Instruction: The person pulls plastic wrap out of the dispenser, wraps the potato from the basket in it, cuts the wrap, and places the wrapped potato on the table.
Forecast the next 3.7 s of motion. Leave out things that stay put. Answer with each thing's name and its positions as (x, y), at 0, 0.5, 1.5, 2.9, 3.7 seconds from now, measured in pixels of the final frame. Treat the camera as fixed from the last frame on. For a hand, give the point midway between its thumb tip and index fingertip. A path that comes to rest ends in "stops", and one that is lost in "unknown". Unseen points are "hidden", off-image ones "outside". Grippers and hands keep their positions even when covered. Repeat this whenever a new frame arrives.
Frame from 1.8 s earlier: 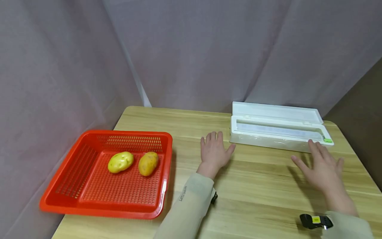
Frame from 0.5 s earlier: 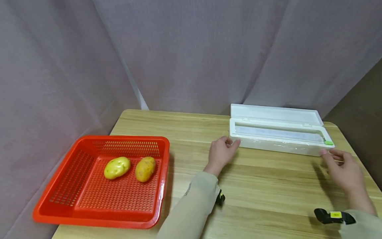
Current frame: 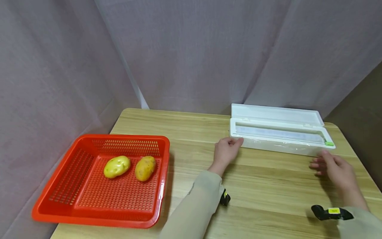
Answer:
clear plastic wrap sheet: (281, 145) (281, 143) (283, 139) (291, 129) (295, 119)
left hand: (247, 141) (248, 139) (250, 136) (254, 114) (256, 97)
right hand: (322, 153) (318, 148) (326, 144) (341, 123) (355, 109)

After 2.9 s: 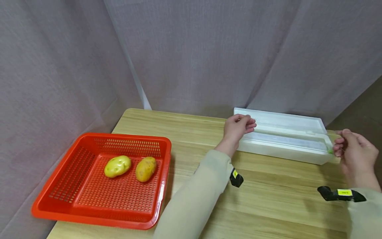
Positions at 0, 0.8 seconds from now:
clear plastic wrap sheet: (294, 135) (298, 124)
left hand: (257, 118) (259, 101)
right hand: (345, 131) (359, 117)

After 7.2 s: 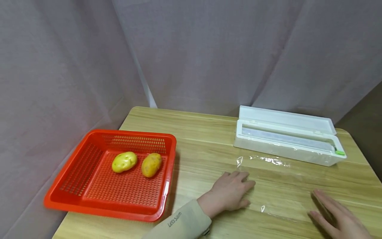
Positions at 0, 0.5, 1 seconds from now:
left hand: (258, 192) (260, 180) (237, 155)

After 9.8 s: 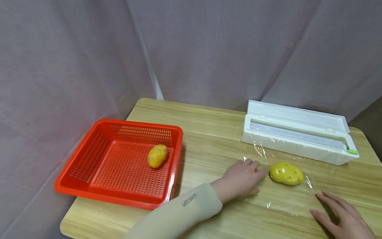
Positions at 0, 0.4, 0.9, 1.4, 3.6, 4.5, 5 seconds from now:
clear plastic wrap sheet: (292, 184) (292, 184) (292, 184) (293, 184) (290, 167) stops
left hand: (269, 181) (259, 192) (254, 199) (253, 198) (255, 158) (252, 158) (264, 157)
right hand: (318, 199) (319, 199) (325, 196) (338, 203) unknown

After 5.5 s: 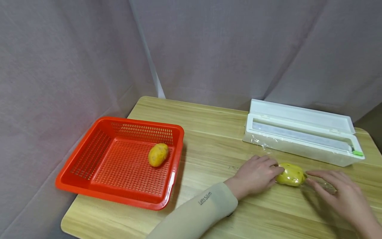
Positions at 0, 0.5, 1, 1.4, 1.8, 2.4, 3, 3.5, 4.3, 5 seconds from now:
clear plastic wrap sheet: (291, 170) (292, 170) (291, 168) (292, 167) (292, 165) (291, 162) (291, 159) (291, 157) stops
pale yellow potato: (289, 175) (290, 174) (290, 172) (290, 169) (289, 168) (288, 164) (288, 161) (289, 159) stops
left hand: (285, 175) (286, 173) (289, 171) (288, 169) (288, 166) (287, 162) (287, 158) (284, 154) (290, 157) (290, 155)
right hand: (312, 176) (306, 175) (303, 175) (302, 173) (301, 171) (300, 167) (300, 163) (299, 161) (301, 158) (304, 155)

